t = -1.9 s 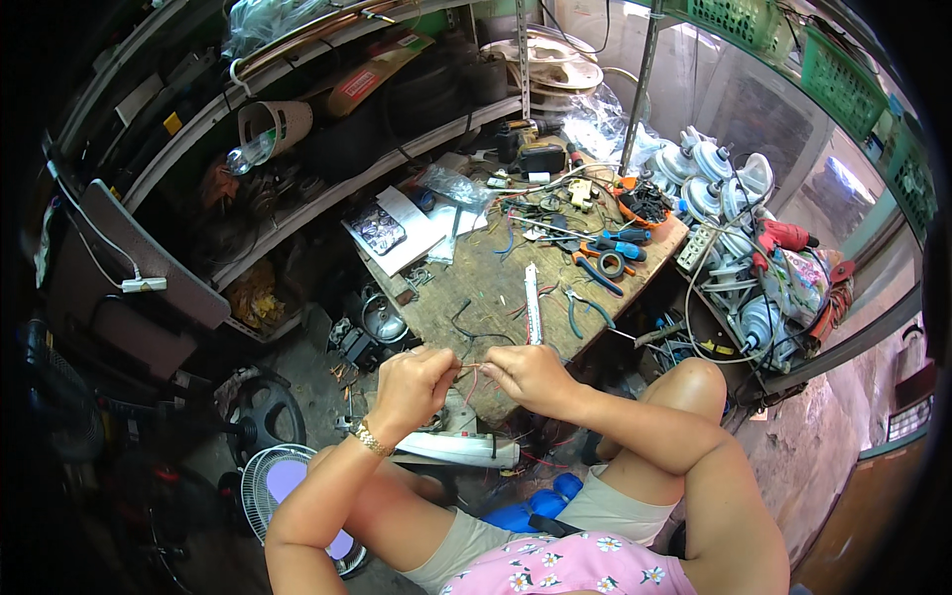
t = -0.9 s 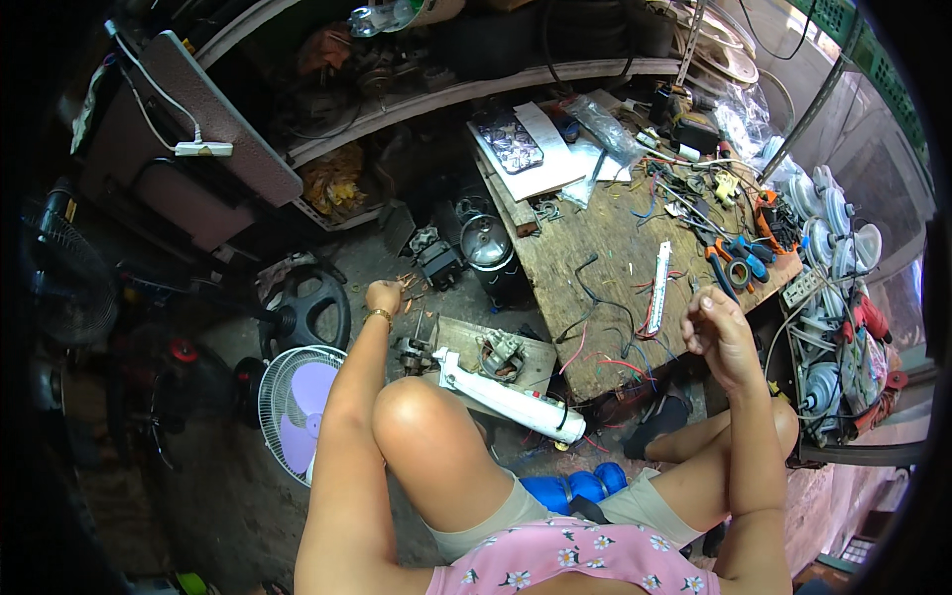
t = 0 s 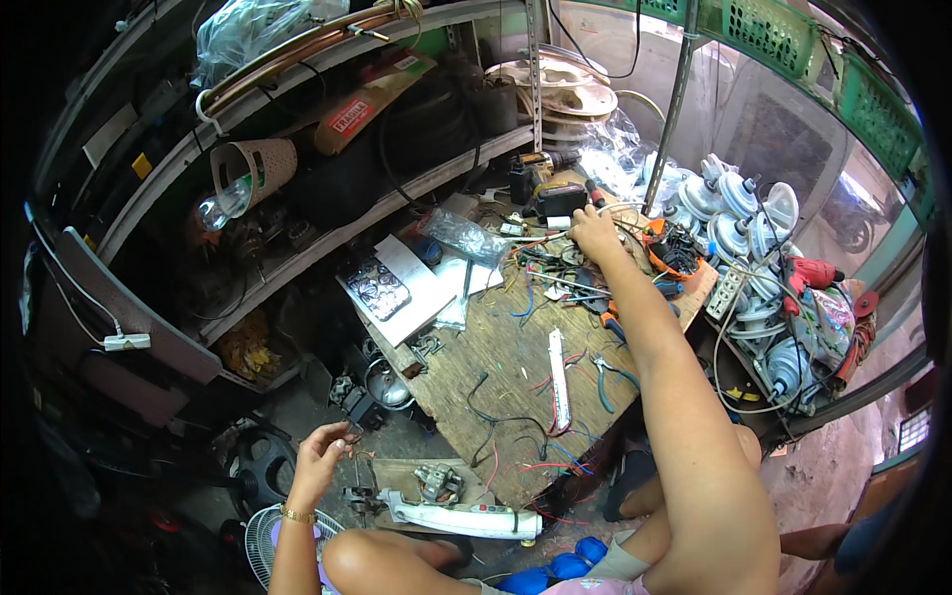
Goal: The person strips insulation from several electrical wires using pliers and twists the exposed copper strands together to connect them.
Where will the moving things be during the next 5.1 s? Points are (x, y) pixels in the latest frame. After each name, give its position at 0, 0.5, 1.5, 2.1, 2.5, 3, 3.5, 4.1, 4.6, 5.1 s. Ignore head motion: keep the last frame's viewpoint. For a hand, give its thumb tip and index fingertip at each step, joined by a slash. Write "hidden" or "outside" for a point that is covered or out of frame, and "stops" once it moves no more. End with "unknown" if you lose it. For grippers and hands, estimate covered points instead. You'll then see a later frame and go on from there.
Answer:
green-handled pliers: (610, 378) (610, 378) (610, 378) (610, 364) (605, 455) (584, 507) (600, 507) (582, 521) (625, 390) (625, 390)
dark blue insulated wire: hidden (580, 263) (513, 498) (501, 450) (528, 487) (565, 514) (584, 513) (570, 523) (549, 448) (545, 441)
left hand: (342, 443)/(345, 427) (414, 403)/(420, 375) (495, 502)/(473, 500) (497, 458)/(520, 482) (529, 493)/(534, 503) (564, 519)/(558, 531) (576, 523)/(570, 521) (565, 526)/(567, 518) (542, 481)/(557, 469) (538, 452)/(544, 445)
right hand: (579, 235)/(576, 236) (585, 251)/(573, 251) (538, 501)/(525, 500) (601, 374)/(617, 349) (613, 444)/(597, 441) (584, 518)/(573, 504) (597, 507)/(596, 522) (575, 513)/(573, 519) (569, 419)/(558, 412) (560, 431)/(563, 433)

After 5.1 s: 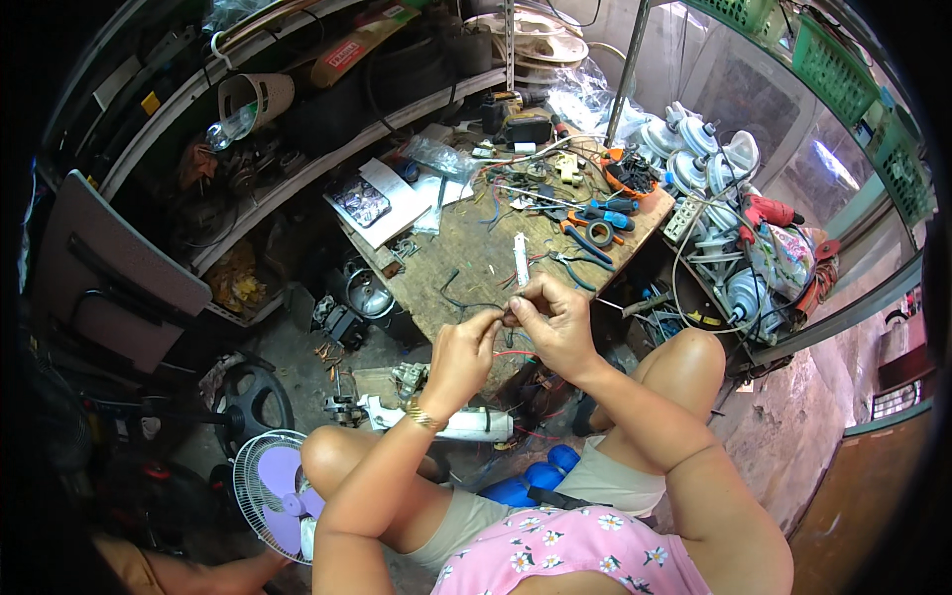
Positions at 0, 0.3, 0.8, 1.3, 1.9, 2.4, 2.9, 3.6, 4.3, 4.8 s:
red utility knife: (522, 272) (522, 272) (522, 272) (524, 278) (529, 257) (551, 264) (540, 275) (509, 294) (544, 297) (551, 276)
dark blue insulated wire: (506, 311) (509, 307) (511, 303) (453, 290) (492, 291) (507, 279) (493, 284) (487, 292) (513, 291) (516, 284)
left hand: (500, 324)/(506, 322) (496, 329)/(512, 316) (490, 335)/(503, 316) (456, 316)/(469, 304) (492, 320)/(500, 338) (488, 307)/(489, 303) (460, 297)/(463, 289) (479, 287)/(477, 289) (516, 320)/(510, 320) (507, 308)/(509, 310)
right hand: (517, 295)/(520, 298) (540, 264)/(538, 268) (537, 261)/(534, 263) (515, 271)/(532, 254) (496, 244)/(493, 259) (529, 227)/(520, 238) (526, 244)/(513, 248) (501, 289)/(503, 283) (524, 256)/(521, 267) (526, 256)/(531, 257)

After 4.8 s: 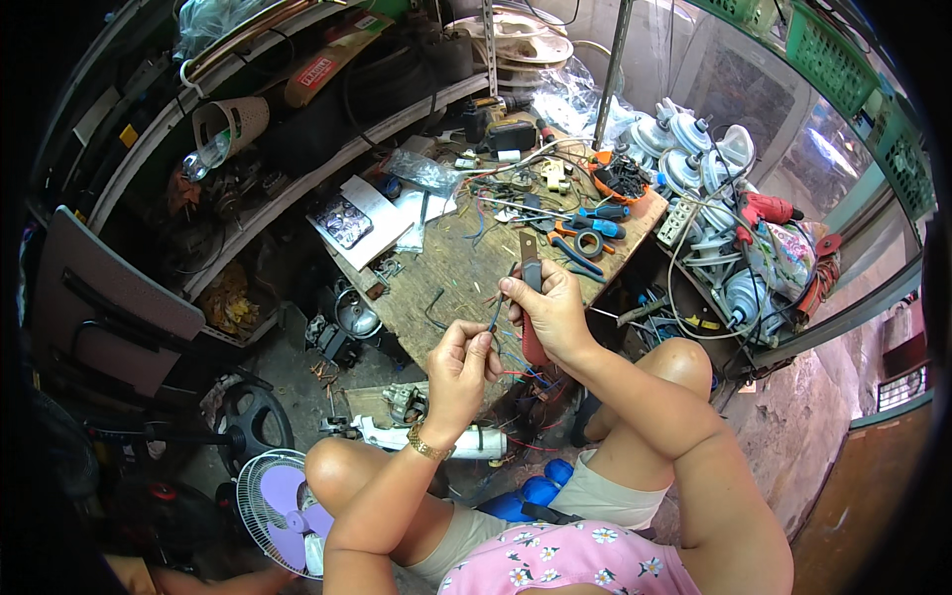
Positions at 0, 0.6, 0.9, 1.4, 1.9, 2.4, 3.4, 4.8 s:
red utility knife: (531, 300) (507, 343) (498, 347) (501, 345) (498, 341) (544, 326) (504, 344) (492, 357)
dark blue insulated wire: (497, 309) (470, 321) (484, 306) (489, 306) (487, 305) (477, 326) (495, 307) (480, 315)
left hand: (488, 334)/(491, 335) (459, 334)/(461, 336) (464, 339)/(467, 341) (467, 344)/(471, 345) (465, 350)/(468, 349) (462, 358)/(465, 361) (473, 354)/(478, 353) (459, 351)/(466, 353)
right hand: (505, 280)/(511, 280) (489, 316)/(479, 308) (479, 337)/(473, 332) (482, 338)/(476, 331) (482, 332)/(477, 327) (524, 297)/(514, 286) (490, 338)/(485, 332) (483, 352)/(473, 340)

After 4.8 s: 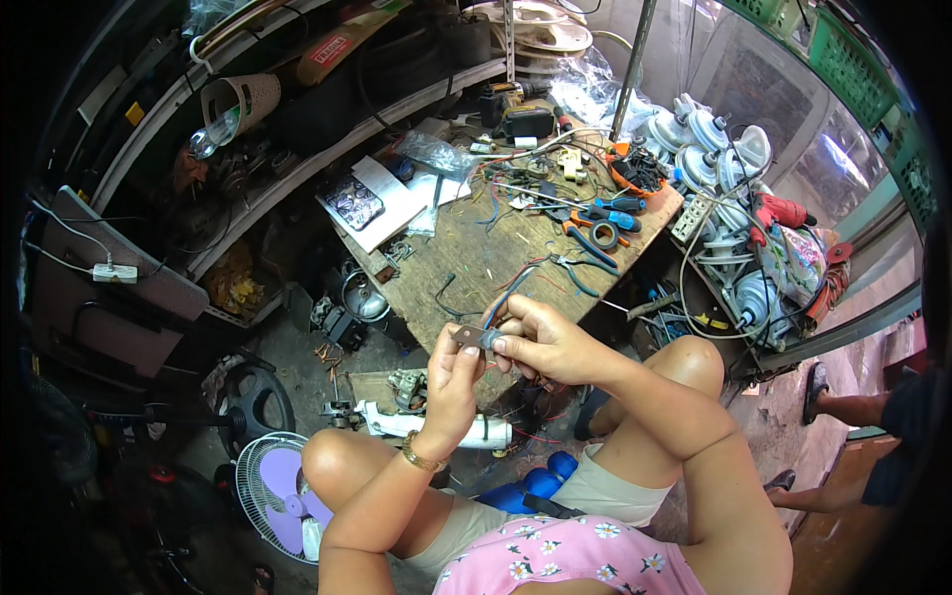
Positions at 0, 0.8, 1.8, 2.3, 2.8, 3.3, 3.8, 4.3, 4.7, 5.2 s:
red utility knife: (506, 347) (508, 346) (501, 344) (508, 333) (527, 321) (584, 275) (573, 303) (525, 331) (526, 324) (544, 318)
dark blue insulated wire: (495, 303) (474, 297) (500, 306) (505, 307) (506, 312) (506, 337) (520, 327) (456, 334) (463, 304) (493, 334)
left hand: (472, 339)/(480, 342) (461, 330)/(463, 335) (475, 339)/(487, 333) (480, 344)/(493, 339) (483, 349)/(489, 355) (480, 368)/(485, 371) (497, 358)/(502, 361) (435, 307)/(454, 292) (431, 312)/(403, 267) (469, 334)/(474, 346)
right hand: (498, 341)/(487, 329) (497, 345)/(495, 341) (490, 340)/(483, 328) (500, 326)/(496, 317) (513, 314)/(507, 306) (566, 262)/(557, 254) (539, 305)/(538, 297) (484, 331)/(484, 321) (487, 333)/(490, 331) (512, 328)/(517, 319)

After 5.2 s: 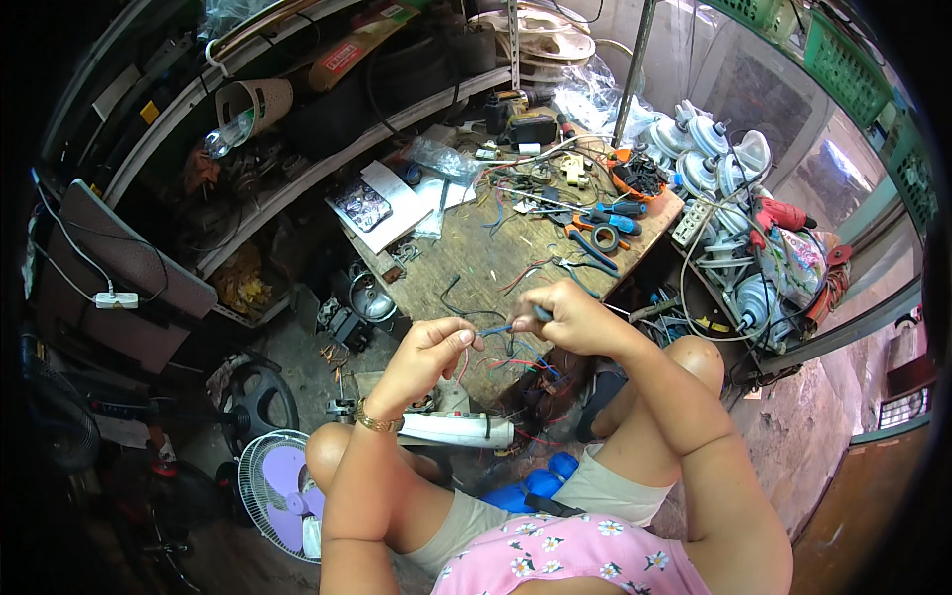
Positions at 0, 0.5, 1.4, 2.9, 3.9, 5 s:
red utility knife: (544, 315) (554, 310) (505, 331) (545, 272) (528, 275) (528, 275)
dark blue insulated wire: (495, 330) (477, 290) (500, 299) (481, 327) (490, 316) (492, 323)
left hand: (472, 330)/(477, 341) (466, 325)/(470, 331) (480, 342)/(486, 331) (461, 366)/(460, 370) (477, 328)/(473, 332) (483, 330)/(484, 324)
right hand: (514, 324)/(519, 316) (528, 285)/(517, 284) (495, 324)/(487, 321) (543, 267)/(538, 255) (501, 293)/(503, 308) (495, 311)/(498, 324)

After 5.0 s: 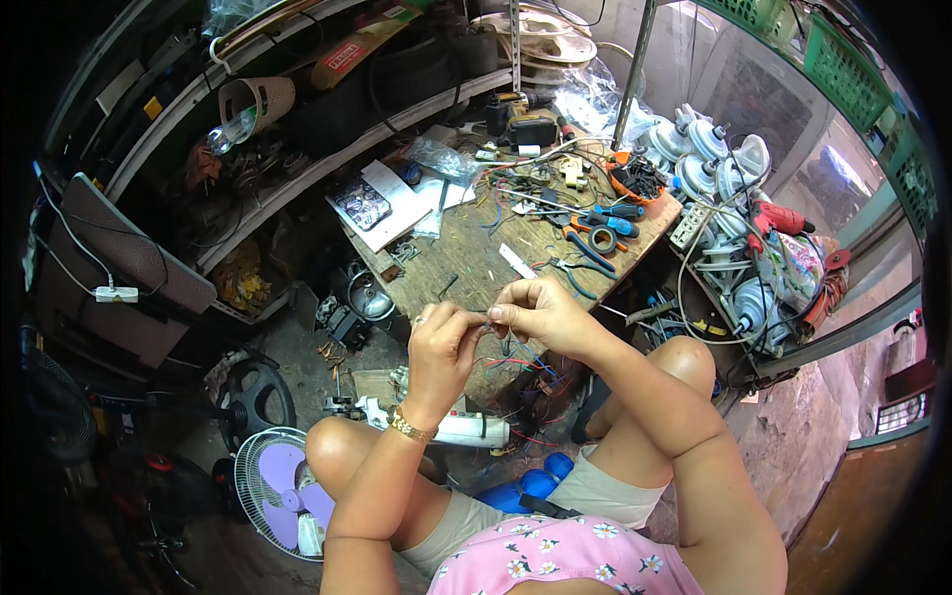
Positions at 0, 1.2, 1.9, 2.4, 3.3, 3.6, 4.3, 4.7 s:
dark blue insulated wire: (488, 321) (480, 309) (480, 310) (481, 307) (483, 305) (479, 315) (485, 350) (485, 334)
left hand: (479, 328)/(480, 322) (473, 312)/(471, 310) (468, 310)/(467, 305) (479, 313)/(475, 310) (472, 313)/(465, 288) (448, 302)/(460, 304) (483, 348)/(487, 351) (483, 344)/(485, 337)
right hand: (492, 309)/(494, 322) (490, 311)/(487, 305) (490, 302)/(485, 297) (490, 302)/(484, 304) (495, 302)/(488, 300) (488, 337)/(487, 336) (504, 350)/(481, 339) (501, 329)/(500, 321)

